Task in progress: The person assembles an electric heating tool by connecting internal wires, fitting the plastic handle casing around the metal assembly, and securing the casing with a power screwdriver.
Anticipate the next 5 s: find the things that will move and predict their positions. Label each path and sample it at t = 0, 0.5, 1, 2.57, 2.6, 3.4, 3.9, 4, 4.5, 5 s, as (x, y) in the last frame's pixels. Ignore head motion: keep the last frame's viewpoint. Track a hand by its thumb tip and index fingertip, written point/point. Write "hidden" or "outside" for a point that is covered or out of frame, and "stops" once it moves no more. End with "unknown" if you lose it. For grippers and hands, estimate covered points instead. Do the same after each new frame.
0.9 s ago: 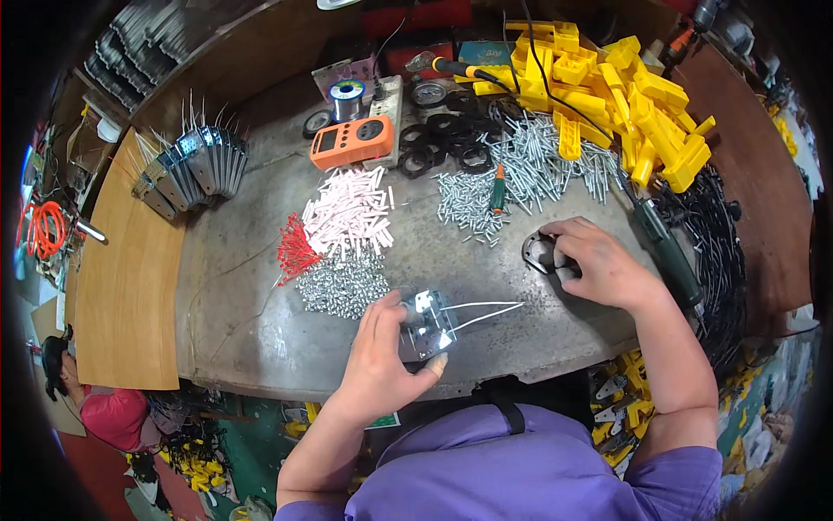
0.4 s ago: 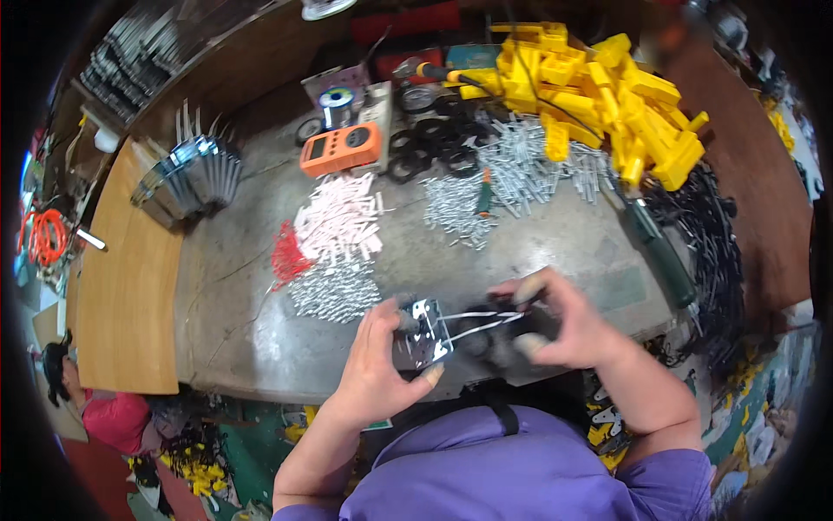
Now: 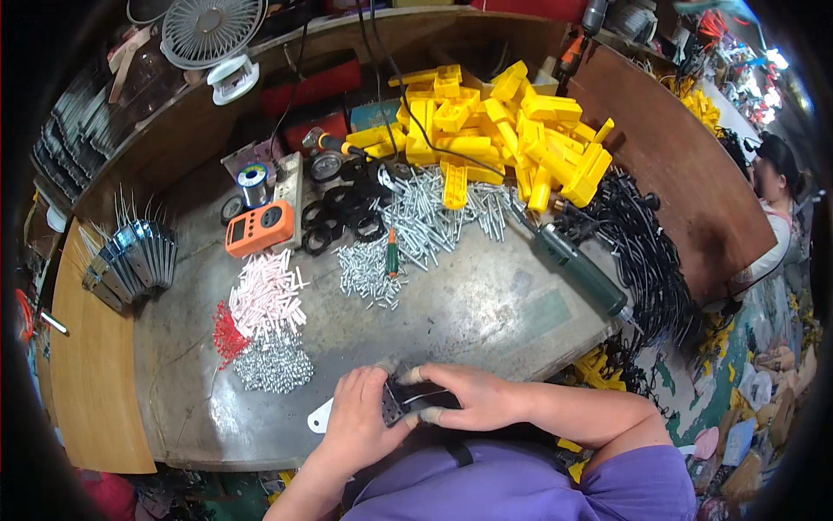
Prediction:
metal heating assembly with white wires: (380, 405) (377, 398) (375, 406) (378, 400) (378, 400) (364, 390) stops
yellow plastic handle casing: hidden hidden hidden (477, 126) (479, 124) (400, 420) (406, 432) (410, 433) (410, 441) (413, 428)
long silver screws: hidden hidden hidden hidden hidden hidden (472, 239) (478, 239) (467, 258) (421, 404)
left hand: (414, 420)/(388, 370) (414, 416)/(390, 370) (415, 421)/(385, 377) (415, 415)/(388, 369) (416, 415)/(387, 368) (379, 461)/(360, 398) (384, 461)/(370, 409) (388, 461)/(374, 410) (389, 468)/(374, 416) (390, 442)/(379, 411)
right hand: (430, 412)/(413, 381) (556, 107)/(555, 99) (452, 80)/(456, 64) (492, 139)/(488, 114) (499, 140)/(496, 114) (510, 233)/(497, 221) (485, 250)/(476, 237) (488, 244)/(479, 232) (484, 266)/(471, 255) (456, 406)/(440, 395)

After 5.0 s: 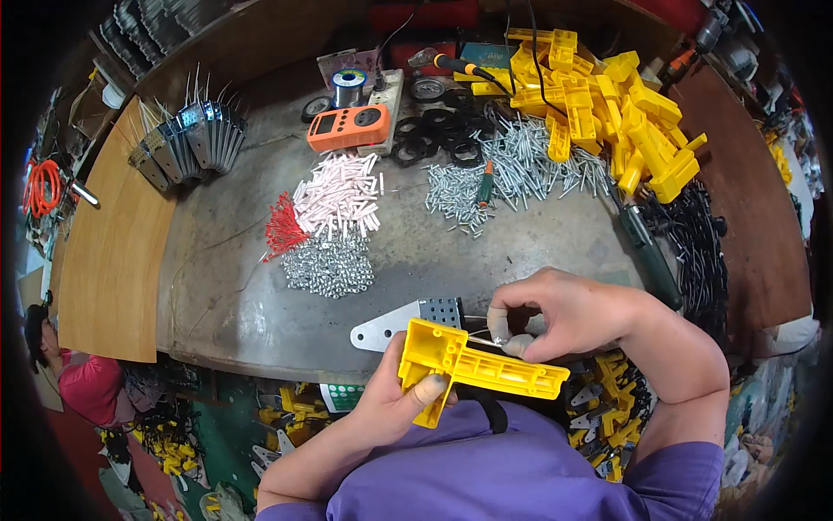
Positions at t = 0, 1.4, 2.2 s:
metal heating assembly with white wires: (416, 315) (416, 315) (439, 334)
yellow plastic handle casing: (466, 366) (467, 303) (521, 308)
long silver screws: (487, 341) hidden (479, 323)
left hand: (440, 374)/(432, 339) (425, 319)/(463, 322) (474, 354)/(458, 272)
right hand: (521, 352)/(509, 337) (471, 333)/(481, 295) (565, 339)/(548, 295)

